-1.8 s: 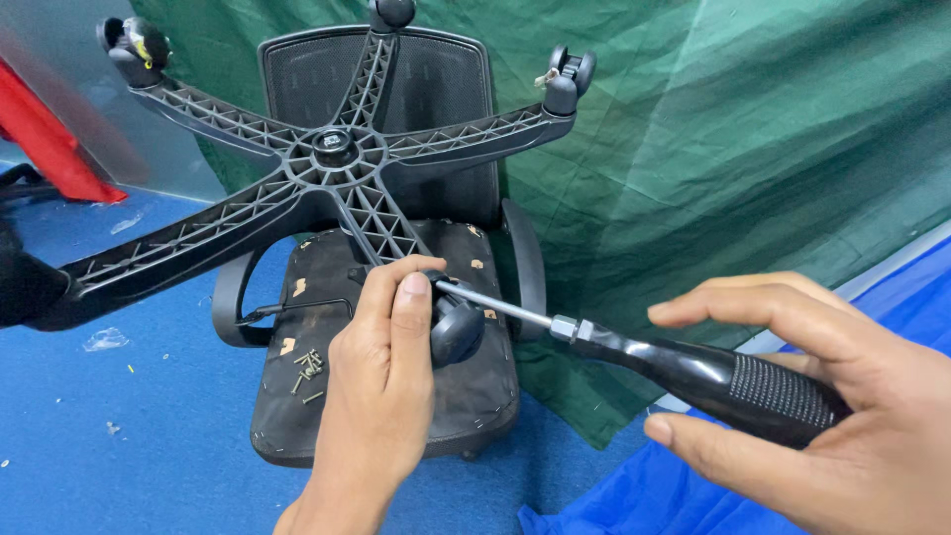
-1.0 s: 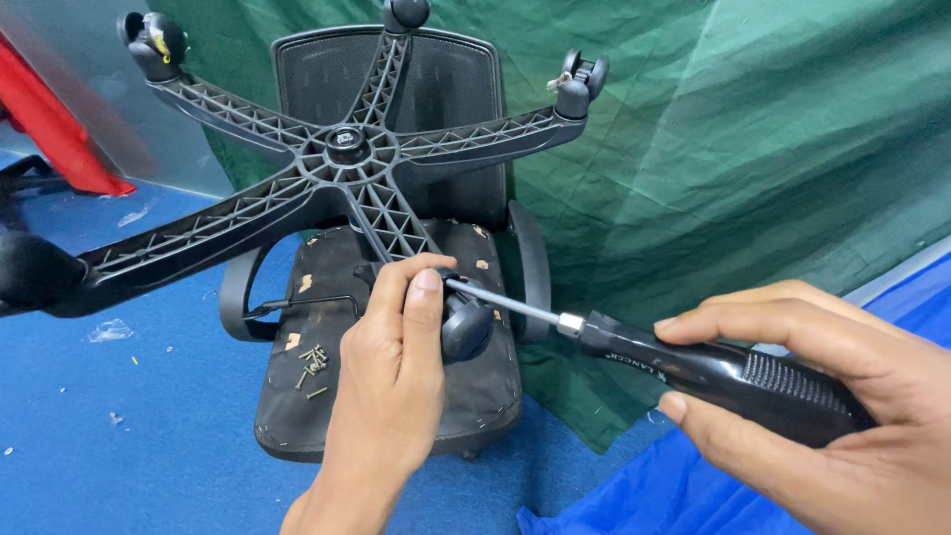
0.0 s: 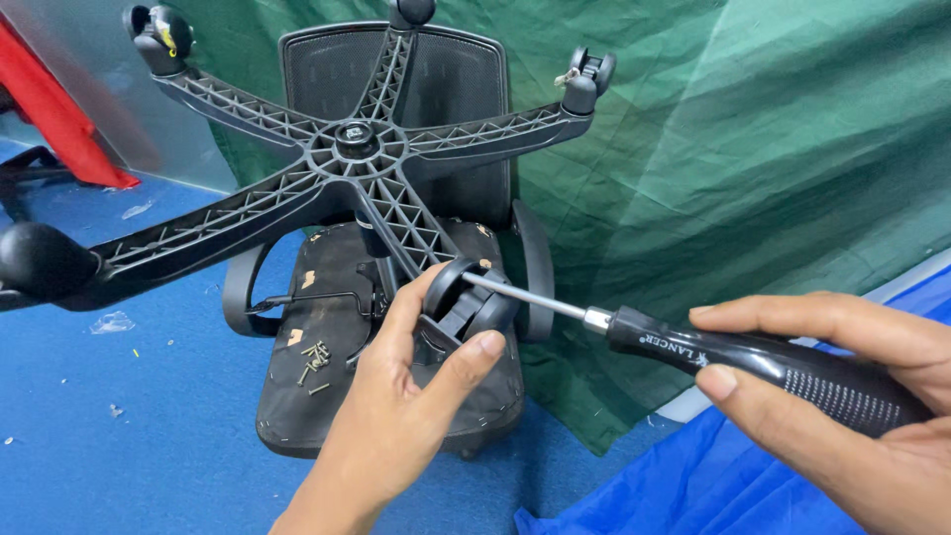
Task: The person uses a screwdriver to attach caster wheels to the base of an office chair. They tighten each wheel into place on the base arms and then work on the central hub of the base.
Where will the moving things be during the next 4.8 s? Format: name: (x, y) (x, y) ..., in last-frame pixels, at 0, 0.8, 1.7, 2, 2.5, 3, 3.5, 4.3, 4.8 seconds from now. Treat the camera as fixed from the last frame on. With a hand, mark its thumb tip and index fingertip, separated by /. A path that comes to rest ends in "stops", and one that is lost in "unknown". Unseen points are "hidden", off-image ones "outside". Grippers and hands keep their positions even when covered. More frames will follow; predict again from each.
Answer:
black-handled screwdriver: (691, 352) (701, 324) (708, 297) (693, 290) (698, 302) (719, 303) (720, 296) (720, 295) (707, 293)
black five-arm chair base: (355, 147) (378, 154) (400, 145) (392, 140) (370, 140) (365, 127) (356, 138) stops
black twin caster wheel: (467, 305) (482, 300) (498, 283) (490, 267) (499, 255) (518, 252) (515, 265) (520, 261) (523, 260)
left hand: (494, 342)/(463, 273) (511, 327)/(474, 274) (526, 299)/(487, 264) (514, 284)/(482, 245) (526, 271)/(491, 229) (495, 237)/(508, 214) (499, 231)/(501, 237) (511, 222)/(495, 222) (517, 217)/(508, 221)
right hand: (713, 386)/(716, 324) (714, 362)/(715, 286) (722, 346)/(715, 276) (715, 348)/(714, 278) (714, 347)/(727, 282) (739, 346)/(748, 282) (734, 334)/(742, 270) (733, 351)/(749, 269) (746, 324)/(749, 268)

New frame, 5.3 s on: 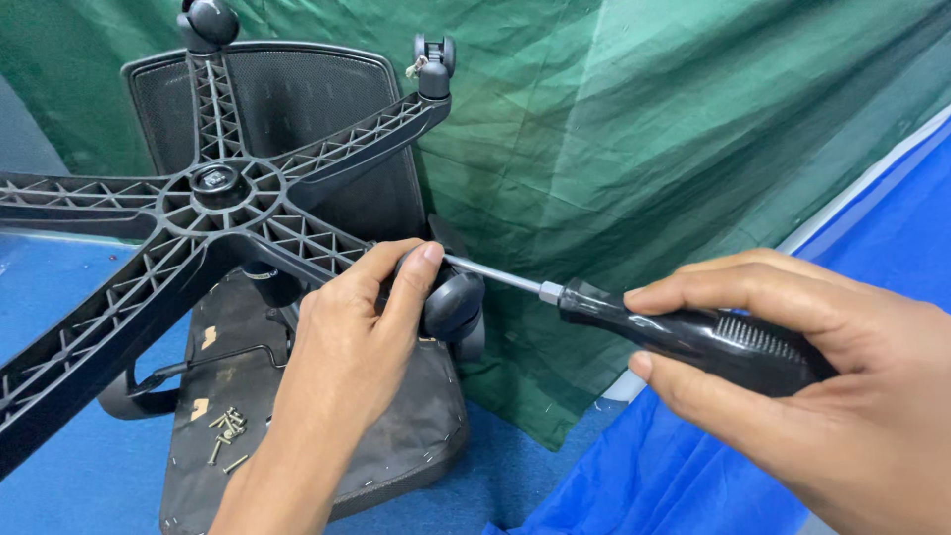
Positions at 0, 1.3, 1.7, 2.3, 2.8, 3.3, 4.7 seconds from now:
black-handled screwdriver: (636, 321) (647, 326) (657, 311) (641, 315) (671, 310) (654, 319) (619, 337)
left hand: (430, 252)/(425, 243) (439, 253)/(435, 252) (437, 249)/(438, 249) (428, 261)/(431, 253) (400, 271)/(437, 246) (405, 258)/(444, 256) (418, 251)/(448, 256)
right hand: (653, 374)/(649, 310) (673, 376)/(667, 308) (682, 356)/(707, 271) (701, 293)/(682, 284) (696, 342)/(688, 286) (672, 346)/(673, 289) (645, 367)/(638, 316)

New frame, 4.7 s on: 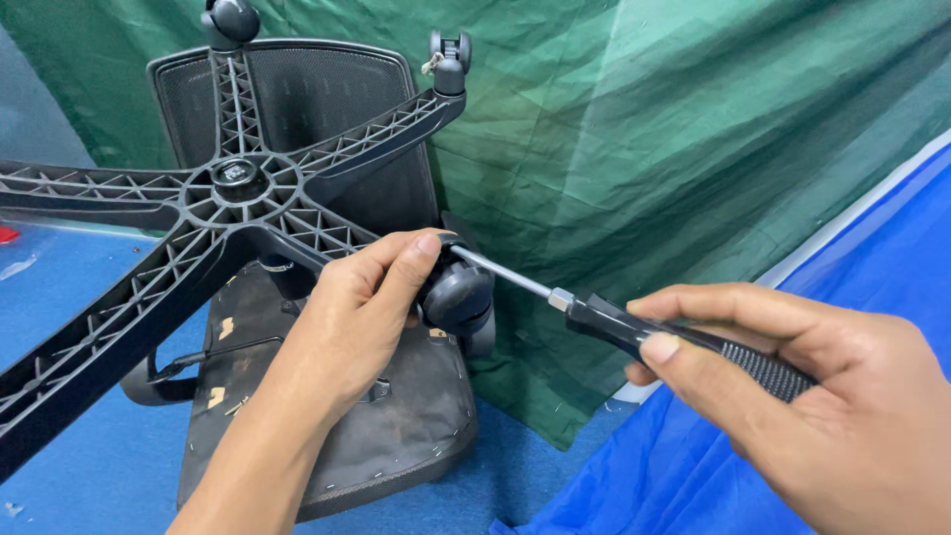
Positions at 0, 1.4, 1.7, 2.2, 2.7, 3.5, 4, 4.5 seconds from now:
black-handled screwdriver: (632, 331) (630, 312) (640, 321) (654, 320) (642, 324) (628, 338) (614, 346) (648, 311)
left hand: (433, 243)/(461, 250) (428, 239)/(453, 252) (425, 237)/(452, 258) (427, 224)/(444, 288) (424, 219)/(452, 286) (426, 222)/(439, 296) stops
right hand: (657, 361)/(651, 311) (673, 326)/(657, 298) (658, 394)/(670, 317) (680, 336)/(676, 293) (649, 356)/(651, 294) (657, 408)/(645, 308) (663, 392)/(650, 337) (701, 356)/(697, 288)

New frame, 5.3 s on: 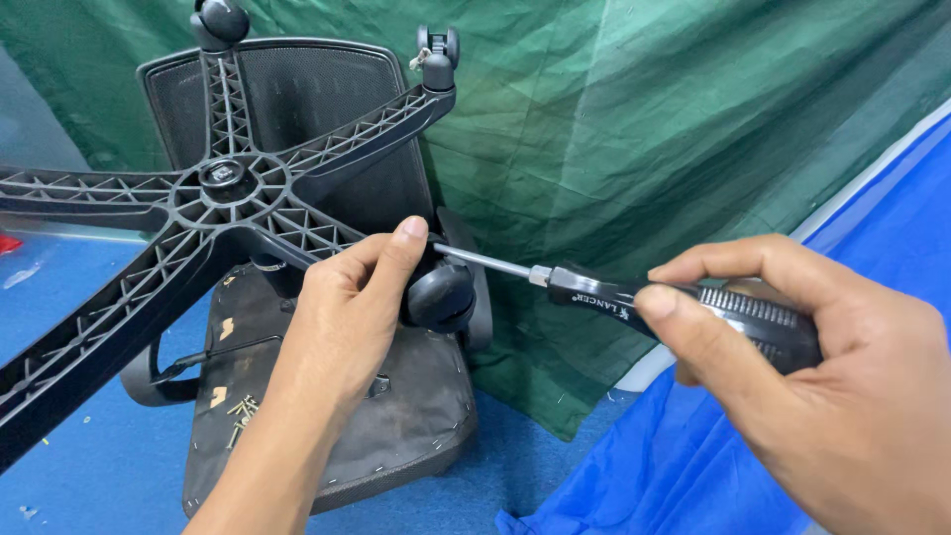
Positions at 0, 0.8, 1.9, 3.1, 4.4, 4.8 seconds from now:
black-handled screwdriver: (627, 302) (621, 308) (629, 322) (644, 325) (612, 327) (621, 322)
left hand: (415, 224)/(433, 282) (421, 230)/(435, 276) (423, 230)/(430, 293) (393, 275)/(413, 251) (394, 265)/(418, 247) (400, 261)/(422, 247)
right hand: (661, 307)/(669, 282) (662, 309)/(665, 278) (660, 370)/(645, 306) (664, 345)/(650, 296) (619, 363)/(608, 302) (632, 374)/(632, 288)

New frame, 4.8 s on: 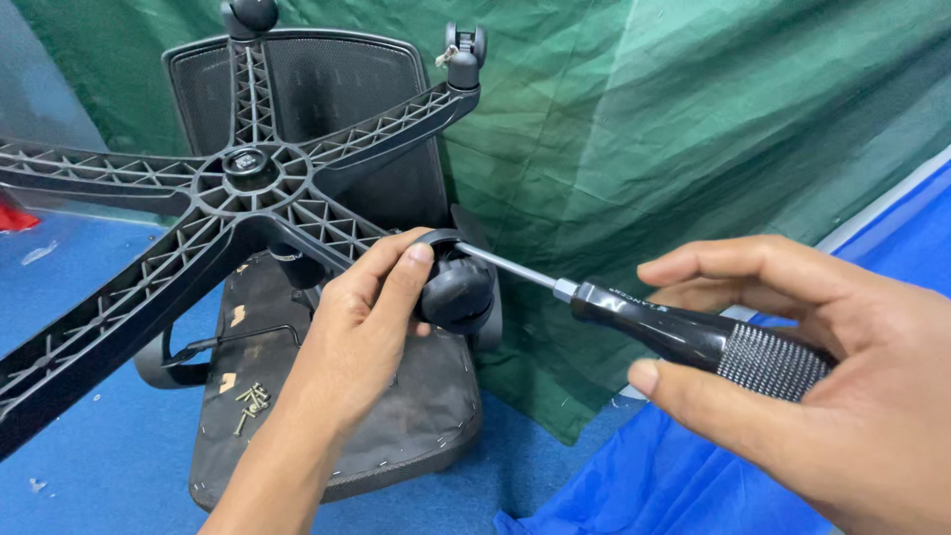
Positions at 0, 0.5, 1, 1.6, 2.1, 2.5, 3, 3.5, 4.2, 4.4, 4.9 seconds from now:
black-handled screwdriver: (646, 324) (664, 323) (651, 331) (639, 339) (641, 331) (632, 339) (680, 334) (656, 353) (652, 315) (654, 312) (661, 316)
black twin caster wheel: (453, 282) (456, 283) (452, 288) (450, 287) (452, 288) (451, 286) (454, 283) (456, 287) (476, 264) stops
left hand: (425, 253)/(446, 241) (425, 254)/(446, 240) (425, 254)/(450, 244) (422, 252)/(448, 252) (426, 254)/(452, 252) (425, 251)/(449, 248) (431, 243)/(453, 252) (432, 242)/(458, 253) (454, 219)/(475, 247) (444, 212)/(475, 256) (446, 210)/(472, 257)
right hand: (656, 377)/(659, 291) (667, 364)/(676, 297) (651, 369)/(667, 300) (646, 388)/(643, 308) (645, 379)/(634, 295) (641, 383)/(619, 308) (710, 382)/(678, 306) (675, 387)/(662, 318) (668, 362)/(659, 285) (662, 356)/(654, 282) (680, 365)/(678, 284)

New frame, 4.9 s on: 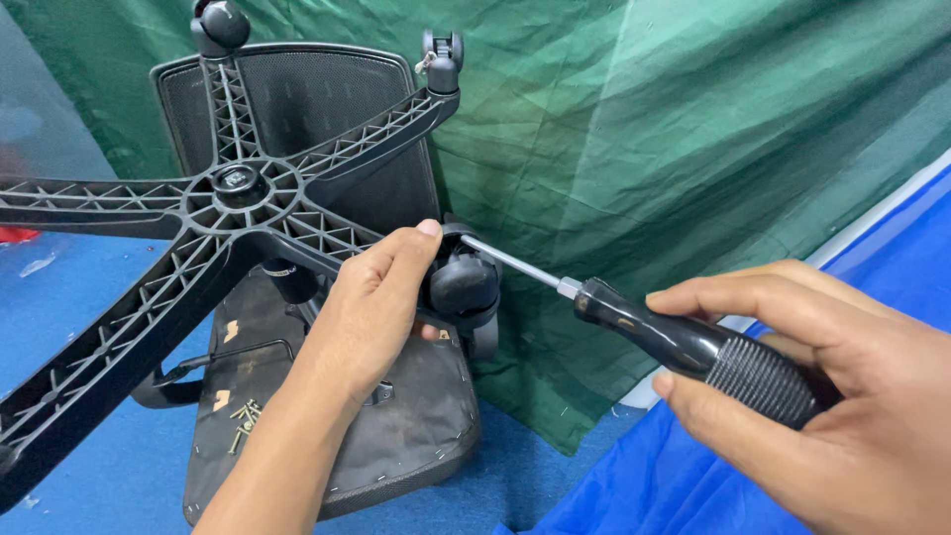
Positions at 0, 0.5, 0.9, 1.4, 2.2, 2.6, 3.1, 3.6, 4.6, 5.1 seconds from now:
black-handled screwdriver: (646, 330) (644, 330) (645, 310) (642, 322) (635, 329) (623, 337) (655, 332) (623, 344) (636, 330) (653, 329)
left hand: (430, 225)/(459, 271) (443, 222)/(456, 258) (455, 222)/(462, 250) (453, 222)/(469, 254) (455, 221)/(469, 256) (459, 221)/(472, 256) (451, 214)/(465, 279) (457, 214)/(457, 271) (453, 213)/(449, 273) (436, 215)/(473, 221)
right hand: (666, 380)/(662, 298) (669, 388)/(688, 319) (691, 336)/(685, 294) (651, 363)/(657, 298) (677, 368)/(678, 317) (658, 354)/(647, 322) (688, 362)/(690, 321) (642, 403)/(654, 332) (660, 386)/(669, 317) (662, 381)/(670, 294)

